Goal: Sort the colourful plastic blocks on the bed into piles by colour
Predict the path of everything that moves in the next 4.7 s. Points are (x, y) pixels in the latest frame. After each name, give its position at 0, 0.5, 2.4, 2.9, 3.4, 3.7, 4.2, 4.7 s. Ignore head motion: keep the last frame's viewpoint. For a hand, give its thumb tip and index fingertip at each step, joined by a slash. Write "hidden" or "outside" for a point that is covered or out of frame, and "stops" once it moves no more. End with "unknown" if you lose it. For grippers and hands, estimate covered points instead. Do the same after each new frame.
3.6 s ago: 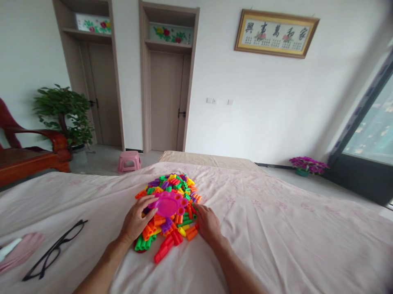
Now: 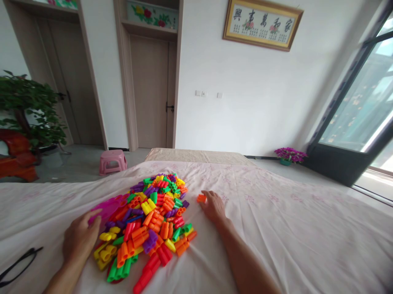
wide orange block: (201, 198) (218, 194) (221, 193) (221, 193) (220, 192) (218, 190) stops
right hand: (202, 202)/(202, 192) (217, 195)/(219, 194) (239, 198)/(240, 191) (230, 194)/(227, 189) (220, 194)/(218, 188) (220, 193)/(217, 190) (195, 207)/(189, 200) (207, 192)/(204, 188)

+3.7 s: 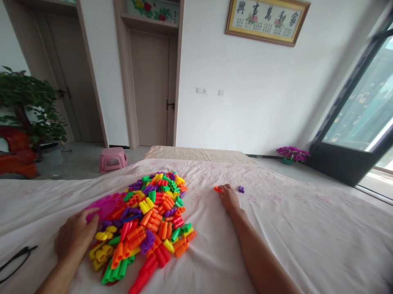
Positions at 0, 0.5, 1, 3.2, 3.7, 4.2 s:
single orange block: hidden hidden (204, 188) (215, 187) stops
green block: hidden hidden hidden (255, 194) (263, 197) (263, 197)
right hand: (221, 192)/(217, 189) (194, 207)/(189, 199) (207, 191)/(205, 187) (256, 196)/(258, 192) (241, 196)/(241, 188) (228, 193)/(224, 186)

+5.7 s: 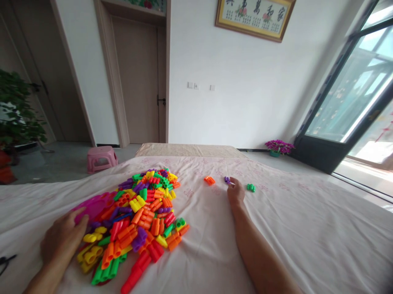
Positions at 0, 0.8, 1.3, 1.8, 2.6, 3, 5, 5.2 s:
green double block: (180, 223) (179, 218) (239, 182) stops
single yellow block: hidden (181, 227) (181, 227) (181, 227) (187, 202) (226, 183) hidden hidden
right hand: (231, 184)/(230, 178) (180, 225)/(176, 219) (238, 184)/(238, 181) (208, 187)/(206, 184) (187, 207)/(188, 206) (225, 183)/(225, 185) (233, 183)/(235, 178) (228, 183)/(229, 180)

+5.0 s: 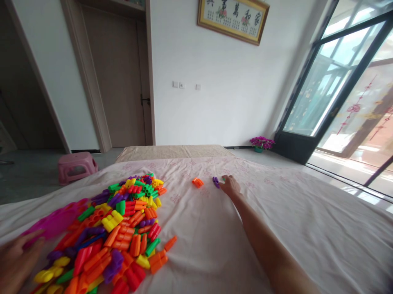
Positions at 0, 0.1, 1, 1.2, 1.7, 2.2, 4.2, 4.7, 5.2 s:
single purple block: (217, 185) (213, 185) (208, 184) stops
single orange block: (170, 243) (170, 243) (170, 243) (171, 242) (190, 201) (193, 186) hidden hidden hidden
red double block: (154, 232) (154, 232) (154, 232) (154, 232) (154, 232) (154, 232) (154, 232) (154, 231) (193, 195)
right hand: (221, 183)/(223, 177) (217, 183)/(217, 180) (202, 203)/(196, 198) (172, 246)/(168, 234) (188, 205)/(188, 205) (196, 190)/(195, 186) (180, 200)/(180, 198) (155, 238)/(155, 225) (196, 194)/(193, 195)

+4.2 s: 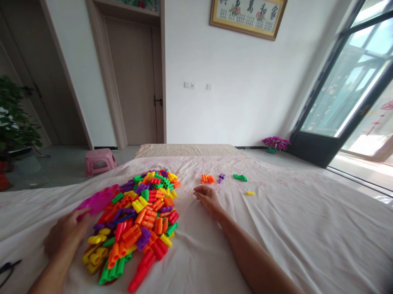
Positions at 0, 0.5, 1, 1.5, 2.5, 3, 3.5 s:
red double block: (173, 217) (173, 217) (206, 189) (212, 192) (225, 197) stops
single yellow block: hidden hidden hidden hidden (179, 203) (235, 181) (243, 191)
right hand: (194, 193)/(194, 191) (174, 223)/(173, 213) (208, 188)/(206, 189) (215, 189)/(213, 191) (187, 206)/(179, 202) (237, 185)/(235, 182) (222, 187)/(217, 183)

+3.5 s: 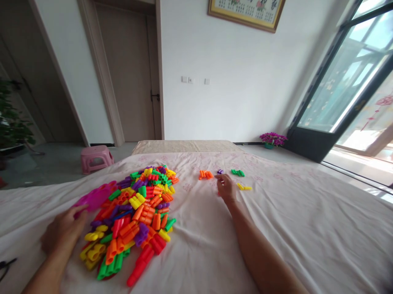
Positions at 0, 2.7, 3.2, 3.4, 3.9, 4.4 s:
single green block: (171, 224) (201, 181) (234, 173) stops
right hand: (220, 182)/(215, 178) (206, 185)/(205, 185) (235, 174)/(235, 173) (216, 179)/(214, 176) (173, 213)/(169, 207) (177, 207)/(178, 205)

